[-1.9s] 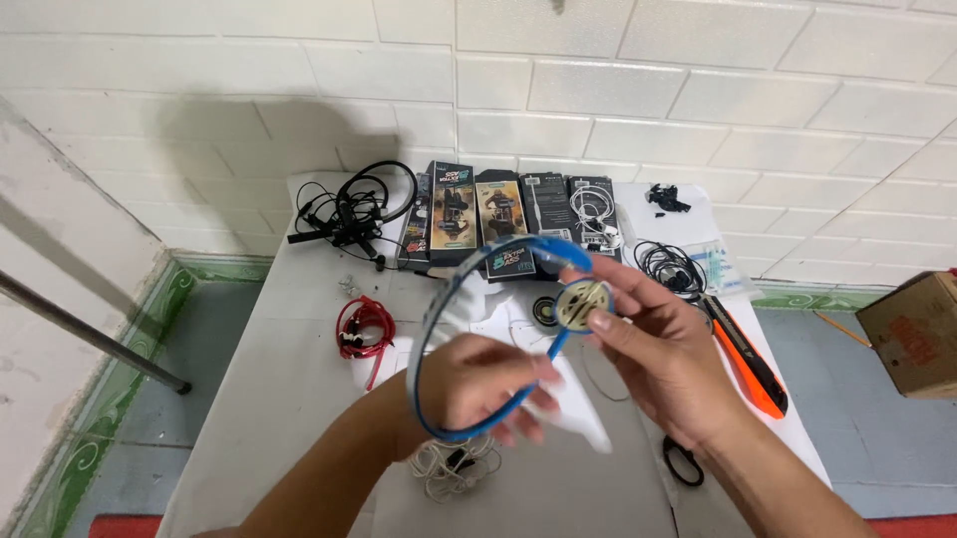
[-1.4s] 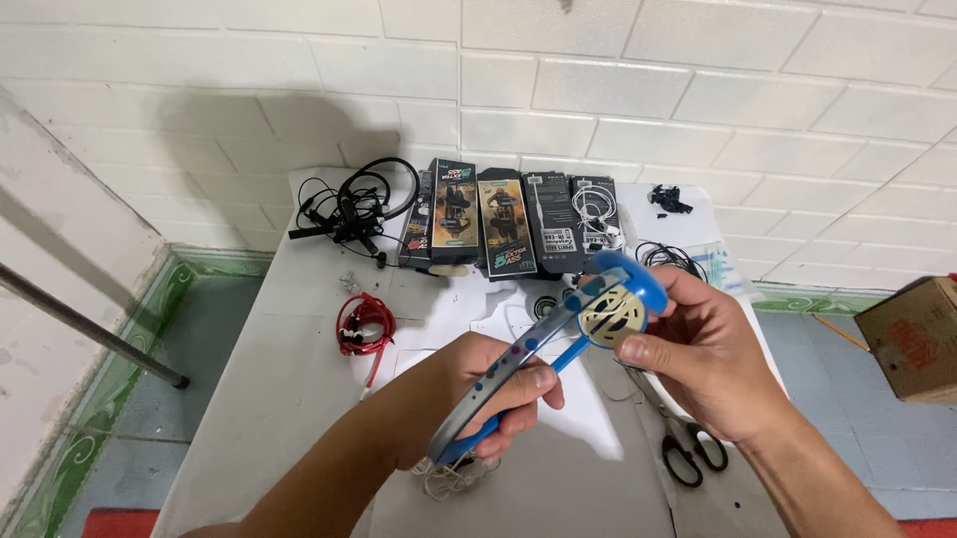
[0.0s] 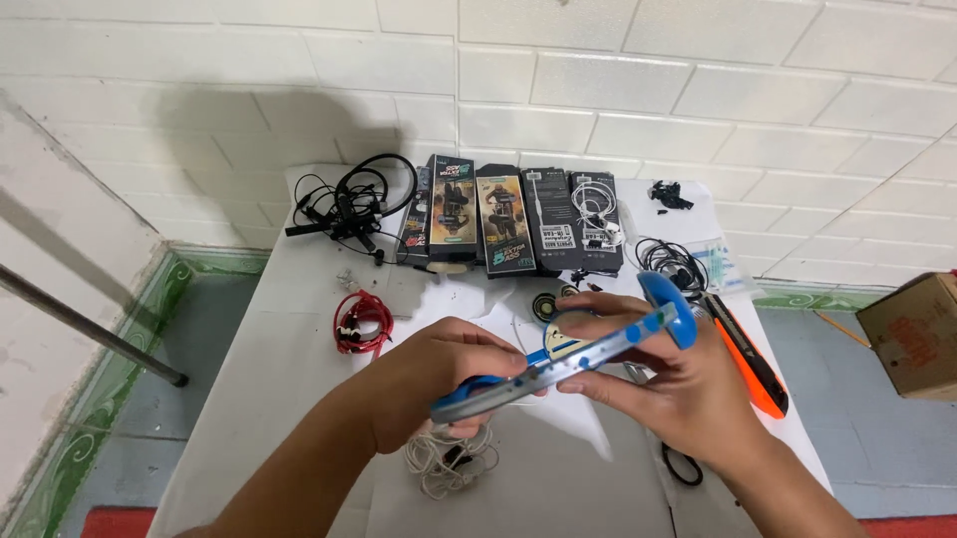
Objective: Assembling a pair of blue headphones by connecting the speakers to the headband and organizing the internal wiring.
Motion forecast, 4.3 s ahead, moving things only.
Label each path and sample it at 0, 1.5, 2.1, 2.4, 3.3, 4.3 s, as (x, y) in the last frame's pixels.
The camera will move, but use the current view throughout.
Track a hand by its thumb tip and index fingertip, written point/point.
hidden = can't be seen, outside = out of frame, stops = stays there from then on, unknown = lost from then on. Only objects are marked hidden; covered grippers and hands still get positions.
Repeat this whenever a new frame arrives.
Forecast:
blue headphones: (565, 356) (564, 361) (561, 441) (561, 435) (579, 324) (479, 333)
left hand: (515, 369)/(515, 366) (509, 380)/(515, 390) (539, 391)/(525, 407) (543, 383)/(518, 407) (560, 364)/(540, 439) (521, 302)/(535, 292)
right hand: (567, 395)/(566, 341) (582, 390)/(565, 366) (557, 382)/(545, 335) (558, 379)/(540, 342) (591, 327)/(576, 295) (660, 377)/(652, 356)

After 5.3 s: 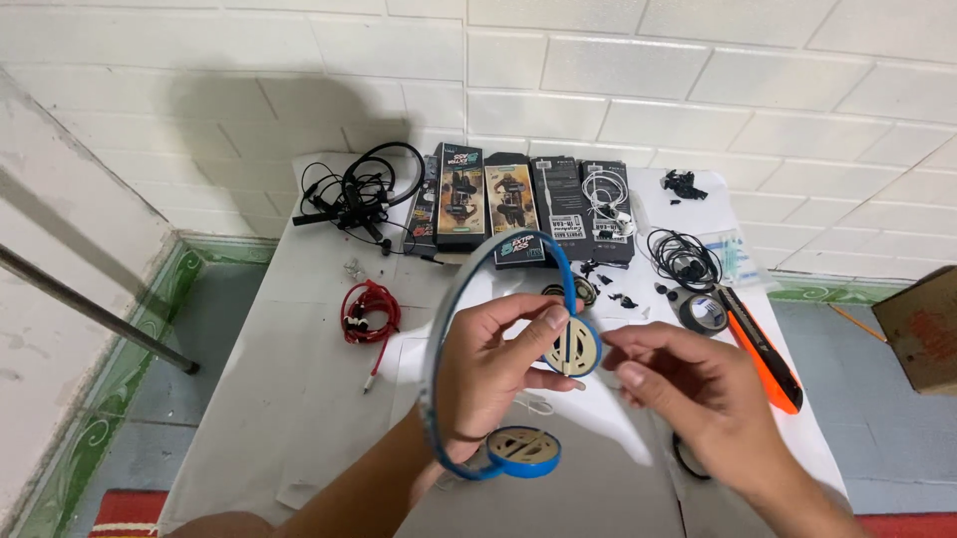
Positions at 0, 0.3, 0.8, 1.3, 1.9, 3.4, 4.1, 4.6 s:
blue headphones: (508, 356) (570, 336) (685, 342) (680, 345) (520, 349) (463, 319) (547, 323) (463, 317)
left hand: (558, 319)/(572, 304) (552, 313)/(575, 311) (558, 331)/(584, 308) (557, 332)/(581, 307) (553, 331)/(569, 314) (558, 335)/(580, 315) (540, 283)/(550, 262) (530, 285)/(550, 272)
right hand: (625, 379)/(608, 337) (611, 350)/(591, 354) (634, 350)/(609, 361) (630, 349)/(605, 355) (599, 368)/(591, 334) (668, 357)/(647, 341) (596, 343)/(588, 329) (592, 342)/(588, 329)

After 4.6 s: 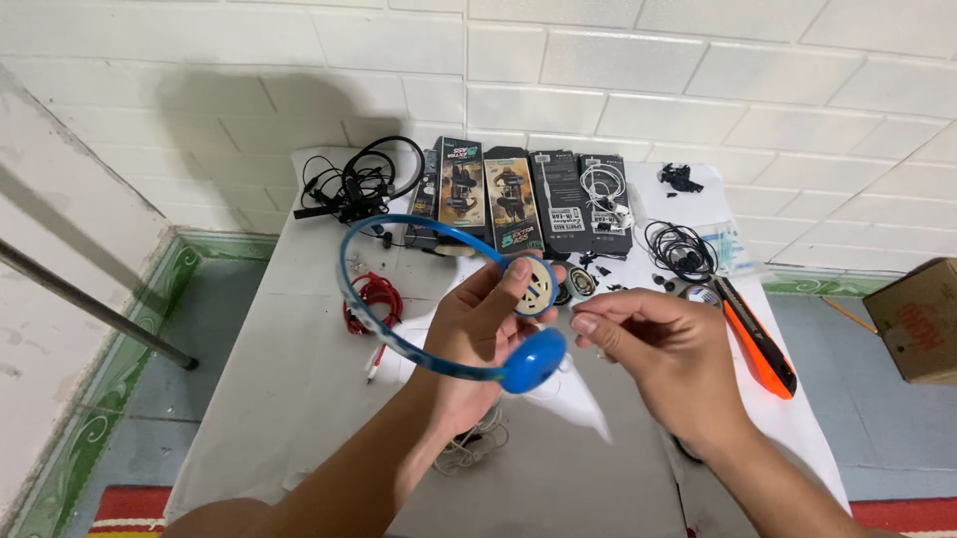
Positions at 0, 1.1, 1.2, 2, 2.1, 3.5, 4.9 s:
blue headphones: (456, 305) (478, 349) (486, 354) (522, 388) (525, 392) (545, 387) (546, 377)
tangled thin white cable: (476, 444) (500, 443) (502, 439) (512, 438) (509, 440) (469, 435) (481, 433)
left hand: (522, 273)/(542, 261) (526, 292)/(540, 292) (533, 289)/(544, 295) (552, 306)/(575, 279) (555, 305)/(577, 273) (552, 332)/(568, 265) (554, 328)/(562, 268)
right hand: (583, 328)/(579, 316) (606, 326)/(604, 304) (611, 322)/(609, 304) (638, 326)/(648, 304) (636, 327)/(646, 308) (626, 345)/(646, 316) (616, 330)/(610, 300)

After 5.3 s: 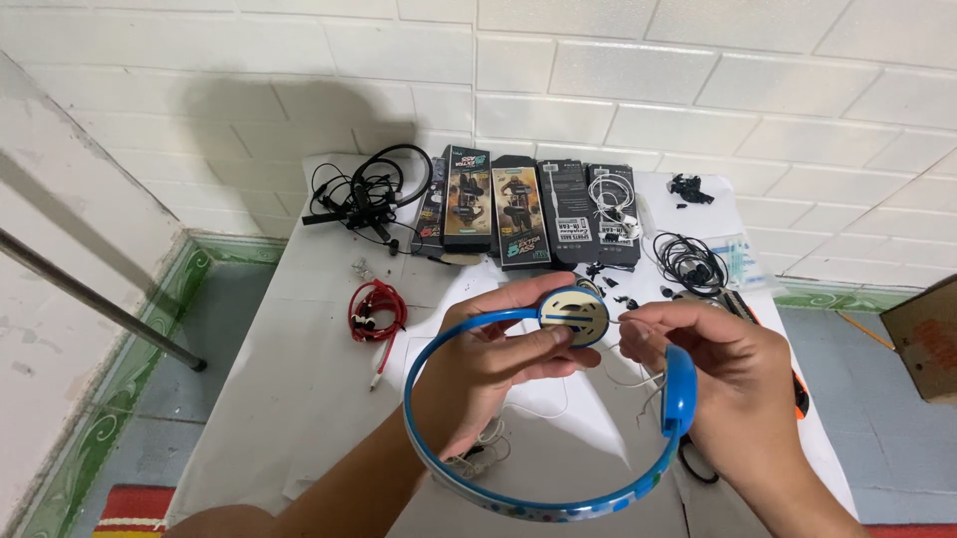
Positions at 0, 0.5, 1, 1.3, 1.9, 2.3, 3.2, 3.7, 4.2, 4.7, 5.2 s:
blue headphones: (553, 392) (560, 395) (559, 396) (564, 402) (566, 409) (548, 407) (545, 349) (562, 325) (590, 320) (560, 325) (556, 324)
metal tweezers: hidden hidden hidden hidden hidden hidden (651, 356) (671, 336) (605, 335) (544, 344) (540, 335)
left hand: (558, 345)/(574, 285) (568, 352)/(579, 287) (572, 343)/(572, 278) (573, 354)/(578, 283) (574, 370)/(581, 304) (560, 341)/(568, 296) (533, 302)/(541, 294) (517, 300)/(560, 301) (508, 288)/(561, 298) (502, 292)/(548, 295) (499, 288)/(547, 295)
right hand: (633, 345)/(628, 316) (629, 347)/(624, 321) (634, 336)/(613, 321) (637, 335)/(619, 340) (623, 349)/(614, 347) (619, 362)/(606, 348) (678, 366)/(671, 360) (670, 349)/(679, 351) (590, 336)/(598, 311) (551, 376)/(553, 381) (549, 371)/(554, 373)

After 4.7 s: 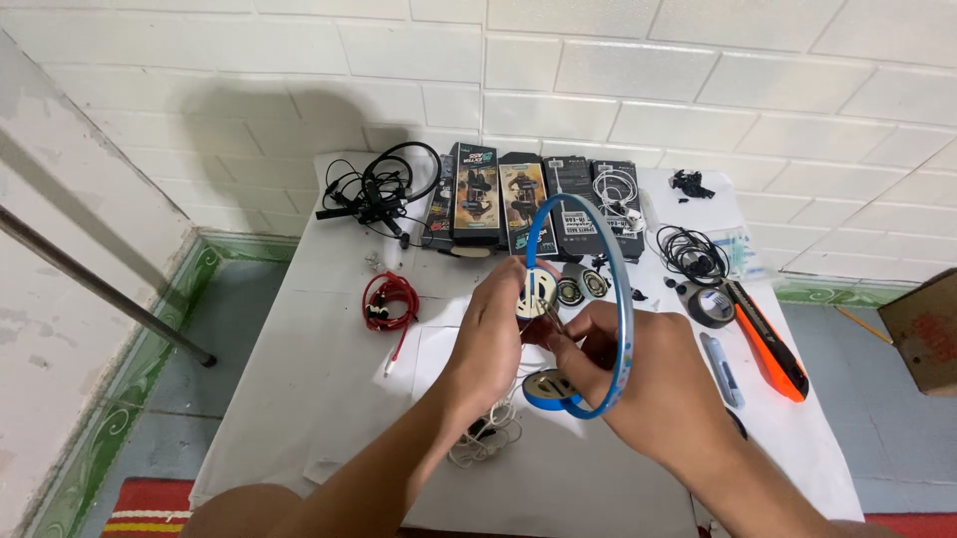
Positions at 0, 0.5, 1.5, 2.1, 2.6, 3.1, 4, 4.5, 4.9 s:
blue headphones: (571, 308) (567, 306) (575, 313) (584, 315) (590, 315) (594, 314) (606, 312) stops
metal tweezers: (556, 324) (553, 316) (554, 321) (553, 315) (557, 310) (559, 306) (571, 306) (564, 314) (564, 316)
left hand: (515, 277)/(559, 280) (513, 273)/(558, 280) (518, 276)/(564, 283) (522, 277)/(563, 289) (526, 277)/(559, 294) (526, 278)/(567, 292) (528, 282)/(567, 300) stops
right hand: (564, 353)/(566, 360) (561, 349)/(566, 352) (562, 355)/(565, 357) (567, 347)/(569, 362) (560, 335)/(565, 358) (566, 336)/(570, 352) (578, 330)/(580, 347) (574, 342)/(570, 352) (575, 342)/(579, 352)

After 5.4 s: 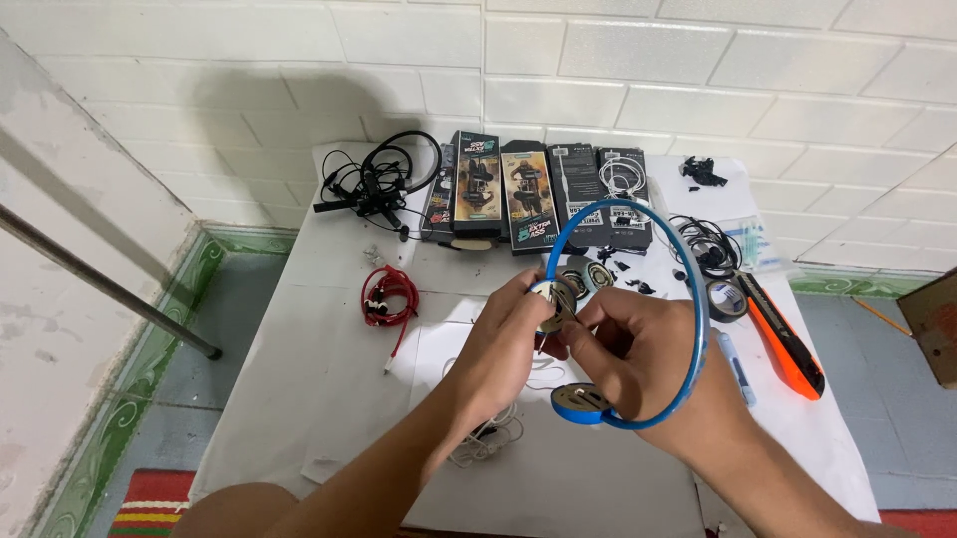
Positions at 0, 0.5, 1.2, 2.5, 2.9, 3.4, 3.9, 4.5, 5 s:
blue headphones: (613, 314) (620, 314) (624, 301) (638, 324) (643, 331) (637, 328) (632, 332) (640, 337) (641, 340)
right hand: (578, 341)/(576, 358) (573, 335)/(579, 357) (609, 333)/(597, 318) (557, 332)/(578, 363) (571, 344)/(591, 360) (575, 356)/(593, 370) (569, 352)/(580, 367) (569, 344)/(592, 372) (569, 353)/(594, 376)

